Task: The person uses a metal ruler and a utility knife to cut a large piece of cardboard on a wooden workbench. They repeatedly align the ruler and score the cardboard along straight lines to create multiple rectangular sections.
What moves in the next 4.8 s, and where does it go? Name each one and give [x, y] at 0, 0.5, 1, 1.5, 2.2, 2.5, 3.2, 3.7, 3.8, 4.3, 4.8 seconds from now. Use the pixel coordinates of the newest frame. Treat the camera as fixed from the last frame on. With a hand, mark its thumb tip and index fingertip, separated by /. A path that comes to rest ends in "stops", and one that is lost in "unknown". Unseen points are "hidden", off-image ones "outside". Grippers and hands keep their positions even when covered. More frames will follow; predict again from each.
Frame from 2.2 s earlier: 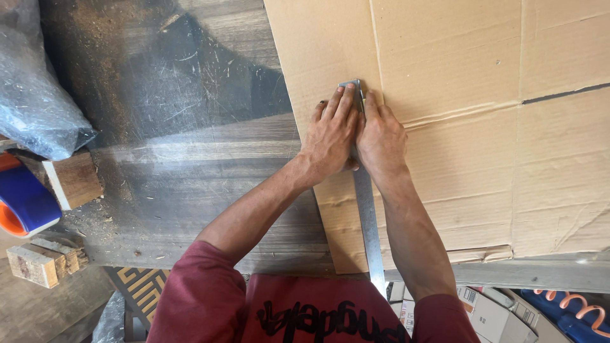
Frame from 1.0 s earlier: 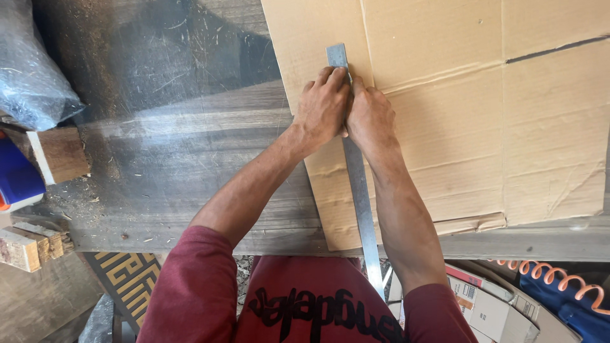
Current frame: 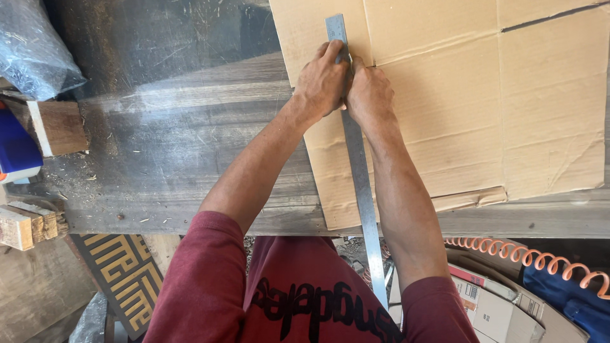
yellow and black utility knife: [351, 63] [353, 69] [355, 79] [354, 82] [352, 88] [353, 90] [352, 84] [356, 93] [357, 97] [357, 99] [358, 110]
left hand: [341, 96]/[343, 71] [343, 97]/[344, 80] [345, 123]/[346, 74] [343, 123]/[347, 72] [345, 118]/[346, 71] [346, 122]/[346, 73] [344, 119]/[344, 69] [349, 115]/[351, 98] [350, 126]/[351, 99] [349, 145]/[348, 99] [350, 142]/[351, 100]
right hand: [352, 82]/[355, 69] [349, 97]/[356, 75] [351, 110]/[357, 82] [355, 105]/[355, 89] [357, 101]/[354, 91] [357, 105]/[355, 96] [354, 107]/[355, 98] [360, 107]/[357, 97] [361, 108]/[357, 98] [358, 112]/[357, 107] [358, 124]/[359, 118]

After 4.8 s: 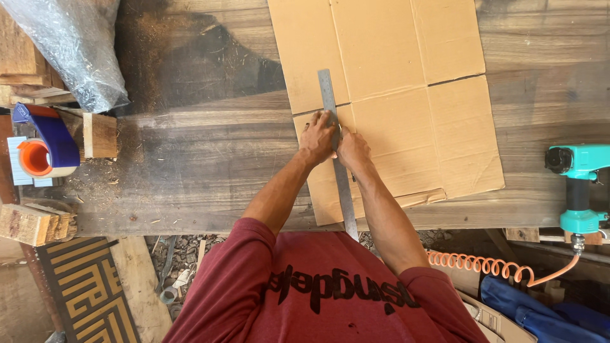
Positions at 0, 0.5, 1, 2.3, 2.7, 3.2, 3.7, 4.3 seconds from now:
yellow and black utility knife: [340, 131] [343, 138] [344, 145] [347, 162] [349, 166] [350, 173] [351, 180] [351, 180]
left hand: [334, 157]/[334, 126] [335, 158]/[336, 138] [339, 170]/[337, 137] [340, 176]/[339, 148] [342, 186]/[338, 148] [342, 186]/[340, 157] [344, 186]/[340, 165] [343, 191]/[341, 172]
right hand: [341, 141]/[340, 138] [344, 146]/[343, 142] [345, 152]/[344, 147] [347, 168]/[347, 160] [347, 174]/[347, 168] [349, 181]/[349, 172] stops

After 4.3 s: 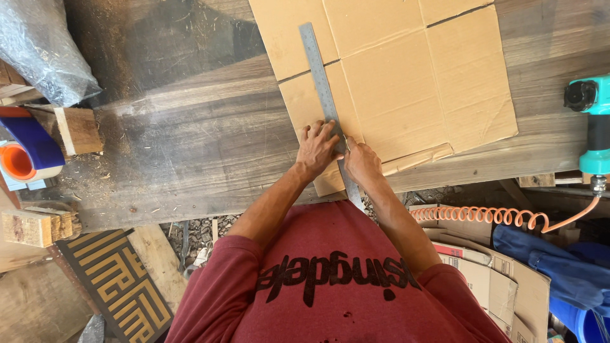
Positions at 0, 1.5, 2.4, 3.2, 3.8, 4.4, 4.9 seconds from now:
long metal ruler: [343, 164] [346, 168] [347, 169] [348, 177] stops
yellow and black utility knife: [348, 146] [348, 148] [351, 156] [355, 174] [361, 191] [362, 196] [360, 173]
left hand: [341, 159]/[336, 139] [345, 164]/[341, 137] [346, 177]/[345, 147] stops
right hand: [348, 152]/[347, 142] [347, 160]/[347, 152] [351, 168]/[351, 161] [357, 185]/[355, 174] [360, 201]/[360, 195] [365, 209]/[363, 199] [357, 183]/[360, 172]

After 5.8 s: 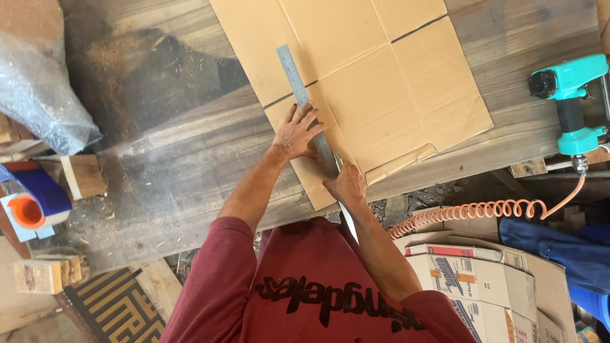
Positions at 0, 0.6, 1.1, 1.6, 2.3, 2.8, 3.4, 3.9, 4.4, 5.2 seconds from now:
long metal ruler: [334, 173] [374, 150] [372, 144] [408, 140] [429, 121] [413, 114] [392, 116] [393, 128] [398, 127] [383, 92]
yellow and black utility knife: [339, 164] [336, 117] [337, 114] [362, 122] [388, 104] [377, 107] [353, 116] [351, 111] [358, 110] [341, 97]
large flattened cardboard sheet: [351, 53] [351, 53] [351, 53] [342, 52] [333, 42] [311, 46] [311, 46] [326, 40] [340, 41] [317, 55]
left hand: [320, 161]/[321, 124] [322, 128]/[301, 96] [315, 111]/[295, 85] [297, 110]/[268, 109] [265, 95]/[258, 100] [227, 65]/[202, 63] [264, 132]/[244, 127] [271, 133]/[253, 127] [282, 123]/[269, 127] [267, 142]/[240, 126]
right hand: [321, 176]/[343, 171] [322, 130]/[343, 126] [327, 126]/[348, 123] [358, 132]/[376, 127] [379, 120]/[396, 113] [369, 122]/[390, 109] [350, 132]/[365, 116] [349, 124]/[364, 117] [355, 121]/[370, 114] [337, 108]/[350, 95]

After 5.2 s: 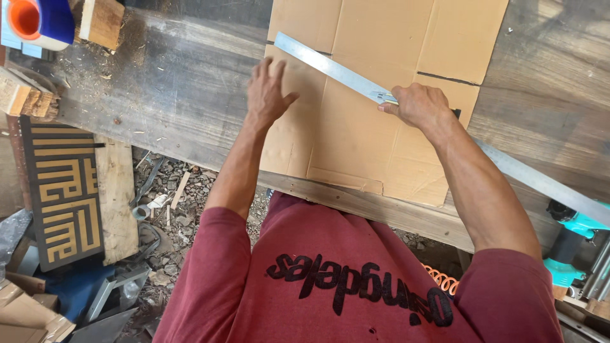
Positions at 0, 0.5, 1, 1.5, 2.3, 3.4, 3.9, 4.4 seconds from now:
long metal ruler: [431, 119] [436, 77] [442, 34] [417, 11] [406, 7] [408, 6] [413, 8] [429, 7]
yellow and black utility knife: [391, 99] [407, 68] [433, 30] [362, 28] [359, 25] [360, 21] [362, 25] [412, 30]
left hand: [296, 97]/[280, 64] [330, 72]/[316, 48] [327, 32]/[321, 11] [320, 15]/[316, 2] [325, 14]/[315, 3] [326, 11]/[315, 0] [326, 10]/outside outside
right hand: [380, 107]/[399, 103] [379, 68]/[397, 70] [418, 35]/[435, 42] [334, 20]/[348, 5] [338, 15]/[352, 3] [336, 13]/[353, 4] [336, 17]/[355, 8] [371, 35]/[393, 21]

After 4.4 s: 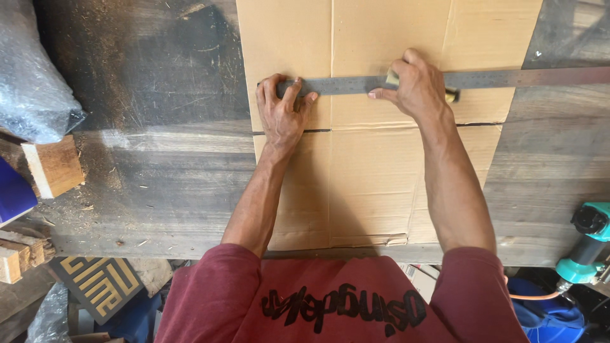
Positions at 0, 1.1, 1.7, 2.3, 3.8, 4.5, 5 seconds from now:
long metal ruler: [443, 80] [447, 86] [438, 80] [432, 78] [420, 79] [429, 79] [431, 76]
yellow and black utility knife: [419, 87] [396, 84] [383, 100] [384, 96] [379, 98] [381, 100] [384, 96]
left hand: [316, 91]/[301, 81] [319, 92]/[299, 76] [317, 90]/[297, 76] [316, 89]/[297, 75] [313, 90]/[298, 79] [320, 97]/[313, 85] [318, 96]/[312, 84]
right hand: [370, 97]/[394, 74] [350, 98]/[365, 77] [345, 91]/[356, 74] [345, 87]/[358, 75] [345, 86]/[356, 75] [341, 90]/[356, 76] [344, 83]/[356, 75]

